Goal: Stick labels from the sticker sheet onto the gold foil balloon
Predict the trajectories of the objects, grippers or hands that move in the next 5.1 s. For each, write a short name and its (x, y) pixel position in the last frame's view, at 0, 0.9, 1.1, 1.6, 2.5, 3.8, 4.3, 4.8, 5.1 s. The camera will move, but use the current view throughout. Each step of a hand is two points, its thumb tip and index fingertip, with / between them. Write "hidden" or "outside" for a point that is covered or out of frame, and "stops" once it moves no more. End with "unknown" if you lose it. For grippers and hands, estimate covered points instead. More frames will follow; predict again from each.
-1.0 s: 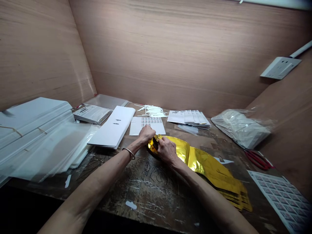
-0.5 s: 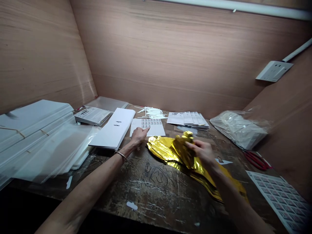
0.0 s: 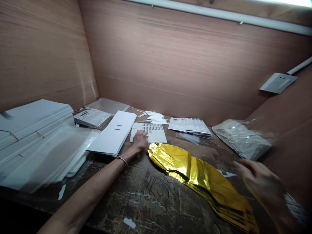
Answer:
small label sticker: hidden hidden hidden (153, 133) (165, 139) hidden hidden hidden hidden
left hand: (147, 137)/(148, 137) (153, 140)/(155, 142) (152, 142)/(156, 142) (151, 141)/(156, 141) (165, 143)/(167, 140) (151, 143)/(148, 146) (150, 150)/(150, 154) (160, 162)/(160, 162) (156, 152)/(155, 154)
right hand: (238, 166)/(233, 164) (155, 133)/(152, 131) (155, 133)/(152, 132) (154, 133)/(153, 131) (166, 140)/(168, 136) (162, 147)/(162, 149) (160, 148)/(159, 149) (160, 149)/(160, 150) (160, 148)/(166, 143)

